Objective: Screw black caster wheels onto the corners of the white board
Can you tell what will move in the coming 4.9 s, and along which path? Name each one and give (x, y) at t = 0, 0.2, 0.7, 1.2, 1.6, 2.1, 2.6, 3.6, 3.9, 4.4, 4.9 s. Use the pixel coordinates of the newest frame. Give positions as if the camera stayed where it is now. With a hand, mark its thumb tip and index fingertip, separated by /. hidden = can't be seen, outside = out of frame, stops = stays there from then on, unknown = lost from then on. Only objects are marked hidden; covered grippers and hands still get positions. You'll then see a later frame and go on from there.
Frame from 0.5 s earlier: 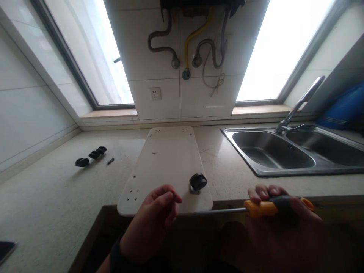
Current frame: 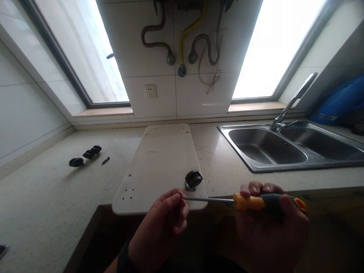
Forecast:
orange and black screwdriver: (247, 202) (249, 203) (238, 203) (233, 203) (242, 198) (264, 197) (259, 189) (229, 179) (214, 173) (196, 166) (193, 166)
small dark screw: (183, 199) (184, 198) (179, 193) (178, 193) (188, 189) (205, 184) (202, 188) (189, 189) (189, 192) (191, 195) (191, 196)
black caster wheel: (193, 180) (193, 180) (193, 180) (193, 180) (193, 180) (194, 180) (188, 177) (185, 180) stops
left hand: (181, 196)/(183, 197) (182, 196)/(184, 196) (181, 193)/(179, 193) (179, 192)/(177, 192) (185, 192)/(184, 188) (187, 185)/(203, 169) (185, 187)/(190, 173) (191, 226)/(194, 229) (186, 212)/(193, 224) (192, 206)/(196, 228) (192, 207)/(195, 228)
right hand: (282, 194)/(268, 193) (286, 198)/(272, 197) (265, 196)/(256, 198) (259, 197)/(253, 199) (267, 192)/(260, 194) (298, 192)/(285, 193) (284, 178)/(283, 179) (242, 165)/(244, 164) (213, 162)/(224, 147) (199, 153)/(185, 132) (196, 159)/(179, 133)

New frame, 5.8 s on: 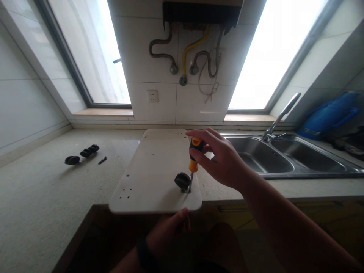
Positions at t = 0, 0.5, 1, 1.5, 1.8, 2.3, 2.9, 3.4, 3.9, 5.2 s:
right hand: (193, 154)/(186, 135) (194, 152)/(188, 137) (192, 151)/(192, 141) (188, 154)/(195, 136) (196, 155)/(185, 135) (196, 151)/(184, 134) (195, 155)/(181, 134) (189, 152)/(189, 135) (187, 152)/(199, 143) (187, 153)/(198, 143)

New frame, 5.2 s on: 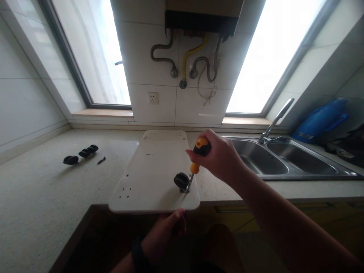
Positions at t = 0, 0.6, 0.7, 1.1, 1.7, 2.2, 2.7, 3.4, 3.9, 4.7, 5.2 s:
right hand: (187, 153)/(198, 144) (187, 153)/(202, 147) (188, 151)/(201, 147) (189, 161)/(188, 147) (197, 162)/(182, 144) (190, 150)/(186, 143) (185, 158)/(196, 143) (187, 156)/(201, 145) (188, 162)/(199, 146) (189, 163)/(199, 158) (193, 164)/(190, 156)

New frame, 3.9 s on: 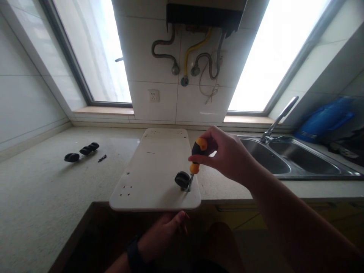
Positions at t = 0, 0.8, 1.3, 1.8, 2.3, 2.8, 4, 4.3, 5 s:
orange and black screwdriver: (195, 166) (197, 169) (195, 167) (194, 166) (188, 168) (183, 169) (199, 167) (196, 167) (191, 168)
left hand: (184, 211)/(188, 221) (184, 211)/(188, 220) (183, 209)/(189, 222) (182, 208)/(188, 222) (181, 205)/(184, 229) (182, 205)/(183, 231) stops
right hand: (190, 161)/(201, 145) (191, 162)/(200, 157) (195, 163)/(192, 154) (189, 151)/(188, 141) (187, 160)/(183, 148) (171, 163)/(177, 150) (196, 154)/(209, 145) (199, 154)/(194, 137) (190, 159)/(192, 146)

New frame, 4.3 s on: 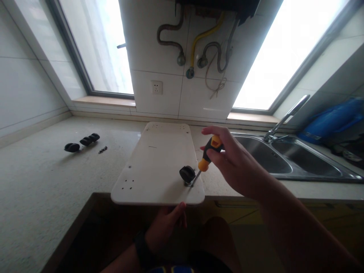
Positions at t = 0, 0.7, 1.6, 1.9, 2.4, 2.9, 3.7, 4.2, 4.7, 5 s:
orange and black screwdriver: (204, 163) (199, 164) (202, 164) (202, 169) (194, 167) (190, 168) (187, 167) (186, 165) stops
right hand: (208, 150)/(203, 132) (198, 154)/(200, 141) (202, 149)/(209, 138) (212, 160)/(216, 144) (201, 159)/(203, 142) (192, 164)/(194, 148) (188, 159)/(178, 142) (176, 156)/(187, 143) (185, 158)/(180, 145) (178, 155)/(191, 145)

